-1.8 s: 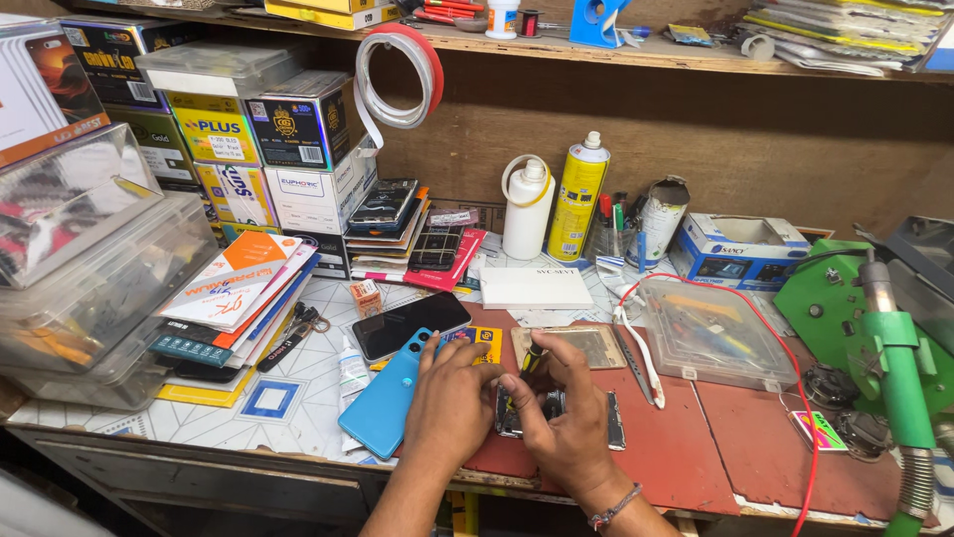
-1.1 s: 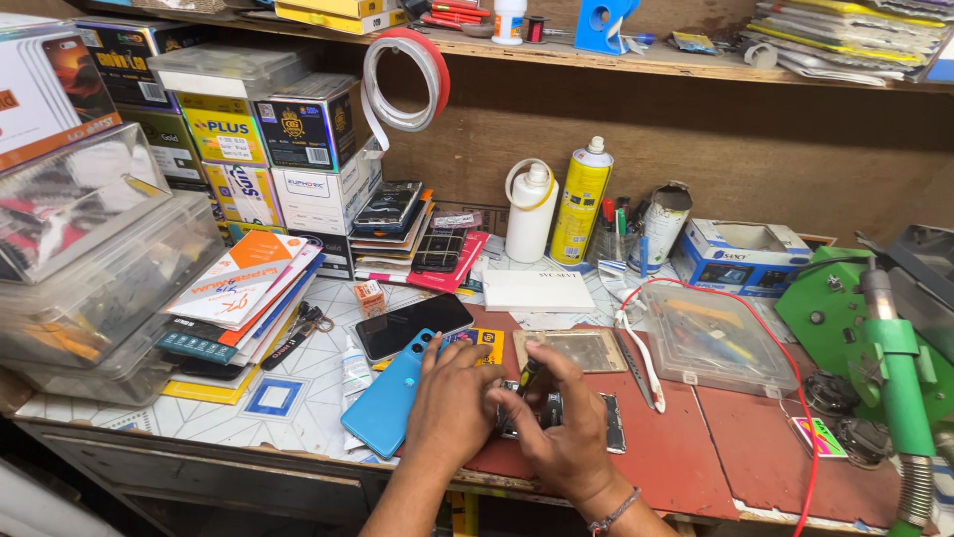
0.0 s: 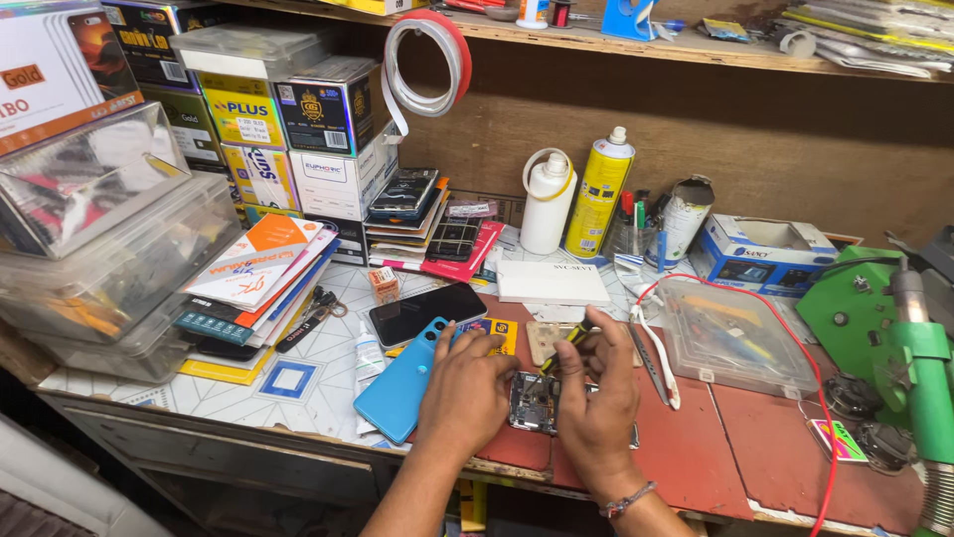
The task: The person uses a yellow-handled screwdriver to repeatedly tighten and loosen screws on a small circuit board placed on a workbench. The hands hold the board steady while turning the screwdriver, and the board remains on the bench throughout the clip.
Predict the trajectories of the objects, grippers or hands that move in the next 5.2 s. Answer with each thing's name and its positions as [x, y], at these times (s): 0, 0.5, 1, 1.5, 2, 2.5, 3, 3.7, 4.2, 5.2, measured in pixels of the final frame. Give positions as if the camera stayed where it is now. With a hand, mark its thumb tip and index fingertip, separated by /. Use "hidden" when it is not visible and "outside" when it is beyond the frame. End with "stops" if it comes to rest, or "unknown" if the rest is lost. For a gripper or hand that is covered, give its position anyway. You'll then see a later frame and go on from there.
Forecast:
yellow and black screwdriver: [562, 346] [551, 349] [540, 350] stops
right hand: [562, 346]/[591, 311] [547, 351]/[573, 313] [543, 360]/[548, 317] [537, 364]/[542, 319] [539, 360]/[549, 314] stops

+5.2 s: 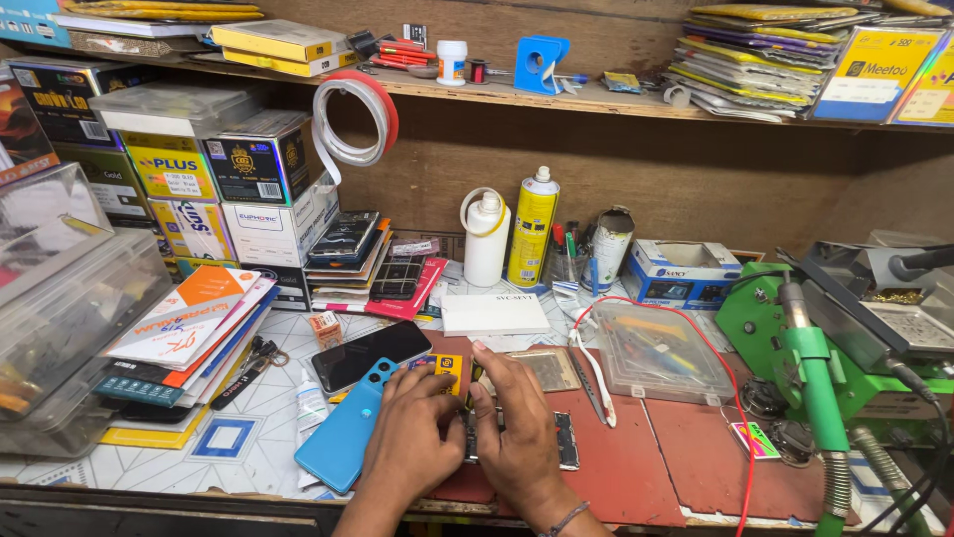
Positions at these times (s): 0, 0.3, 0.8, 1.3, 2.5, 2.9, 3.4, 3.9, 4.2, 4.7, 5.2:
yellow and black screwdriver: [475, 376] [476, 374] [472, 382] [471, 384] [471, 385] [473, 381] [483, 371] [483, 370] [499, 362] stops
right hand: [474, 386]/[479, 346] [474, 387]/[479, 345] [474, 393]/[473, 355] [472, 394]/[471, 356] [471, 396]/[470, 356] [476, 396]/[477, 352] [474, 391]/[487, 340] [473, 392]/[487, 340] [489, 378]/[530, 325] [486, 381]/[516, 335] [488, 381]/[519, 341]

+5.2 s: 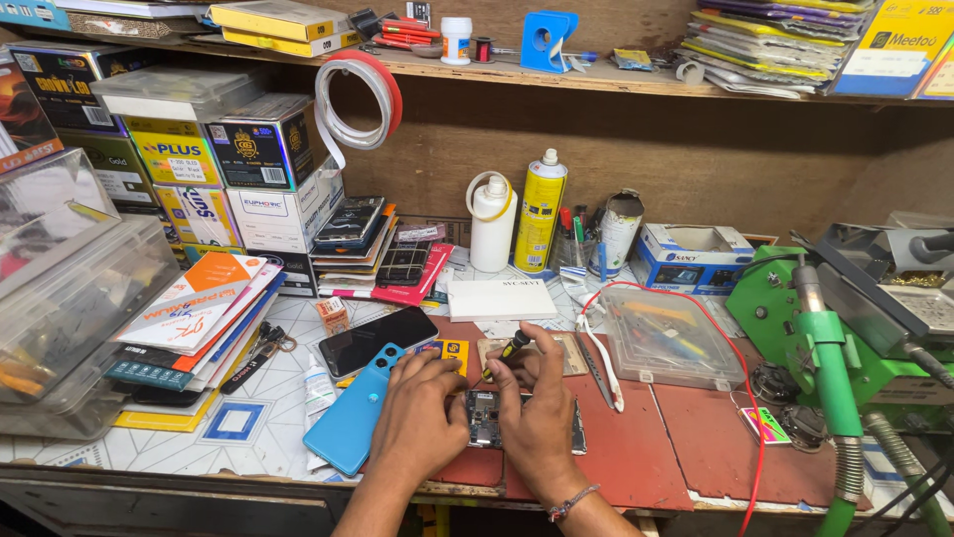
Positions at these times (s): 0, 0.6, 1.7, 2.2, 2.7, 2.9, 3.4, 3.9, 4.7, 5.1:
yellow and black screwdriver: [507, 352] [486, 350] [488, 352] [501, 351] [493, 366] [493, 368] [476, 385] stops
right hand: [495, 364]/[526, 324] [483, 374]/[492, 321] [478, 371]/[494, 321] [489, 366]/[515, 318] [470, 384]/[498, 334] [469, 384]/[499, 334] [465, 400]/[478, 353] [461, 403]/[487, 352] [463, 401]/[474, 353] [464, 401]/[475, 356]

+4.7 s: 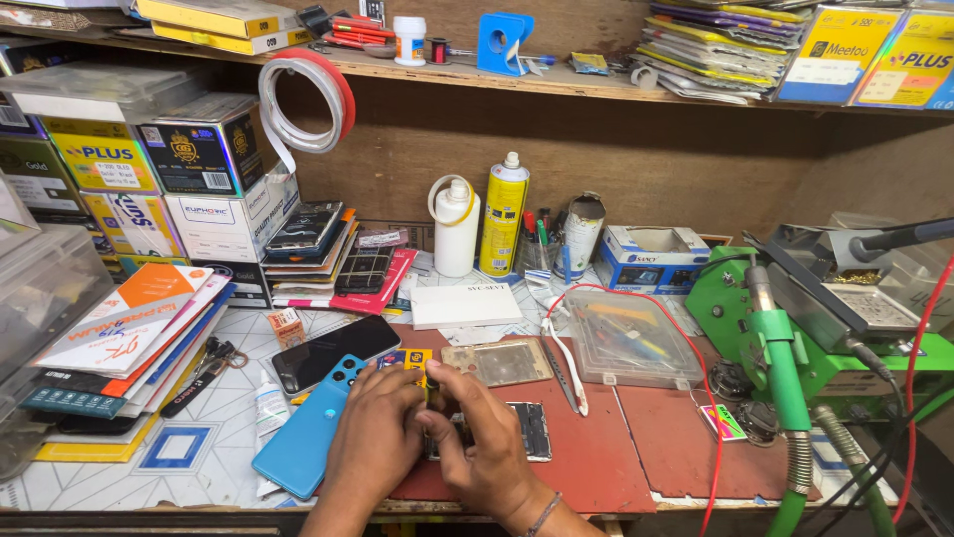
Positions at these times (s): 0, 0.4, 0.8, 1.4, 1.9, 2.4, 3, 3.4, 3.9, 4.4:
yellow and black screwdriver: [432, 391] [436, 395] [436, 391] [441, 392] [438, 392] [438, 392] [418, 397] [424, 395] [423, 413] [418, 411]
left hand: [420, 411]/[426, 395] [421, 408]/[429, 392] [421, 405]/[426, 395] [424, 401]/[428, 393] [420, 408]/[428, 395] [420, 407]/[428, 392] [419, 413]/[417, 404] [411, 390]/[419, 366] [498, 408]/[521, 409] [503, 416]/[527, 413]
right hand: [423, 414]/[434, 364] [425, 414]/[435, 367] [431, 413]/[437, 363] [441, 414]/[443, 356] [432, 404]/[443, 356] [433, 407]/[445, 362] [414, 422]/[418, 368] [417, 418]/[424, 366] [421, 427]/[422, 385] [417, 431]/[421, 386]

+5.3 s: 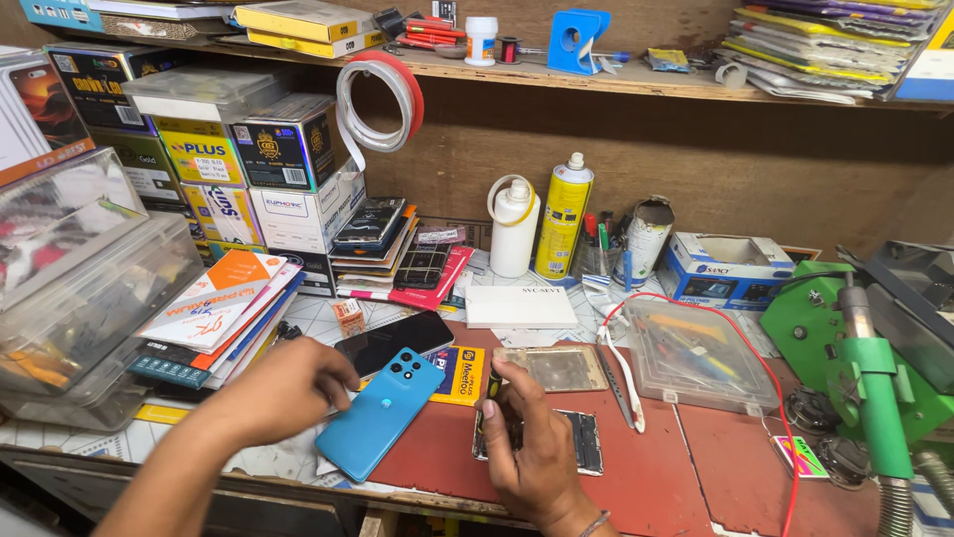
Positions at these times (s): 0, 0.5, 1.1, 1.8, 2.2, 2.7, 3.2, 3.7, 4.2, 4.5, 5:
yellow and black screwdriver: [493, 389] [496, 387] [504, 390] [534, 367] [533, 368] [527, 374] [505, 382] [503, 372] [510, 373] [513, 371] [518, 366]
left hand: [318, 397]/[350, 389] [481, 463]/[486, 411] [486, 461]/[484, 421] [491, 440]/[482, 396] [471, 423]/[476, 415] stops
right hand: [491, 405]/[502, 357] [492, 401]/[508, 357] [483, 405]/[513, 357] [522, 377]/[556, 334] [523, 377]/[557, 333] [515, 381]/[547, 330] [503, 395]/[513, 342] [496, 393]/[507, 336] [494, 387]/[511, 339] [496, 386]/[513, 338] [508, 389]/[528, 334]

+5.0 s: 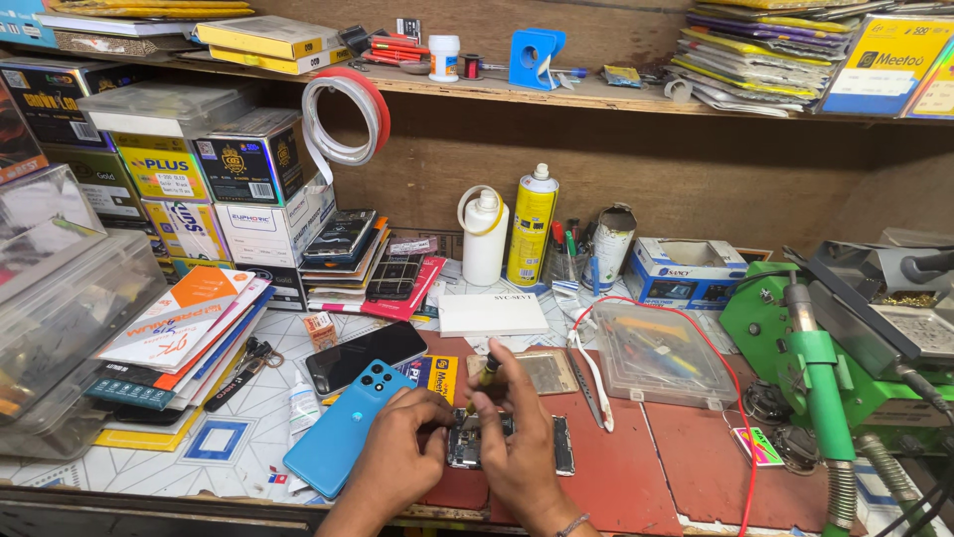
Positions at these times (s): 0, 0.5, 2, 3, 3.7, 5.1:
yellow and black screwdriver: [486, 374] [484, 376] [487, 382] [489, 379] [459, 352] [464, 349]
right hand: [477, 397]/[495, 343] [480, 397]/[496, 341] [473, 391]/[500, 345] [483, 386]/[502, 343] [445, 367]/[456, 315] [459, 367]/[461, 318]

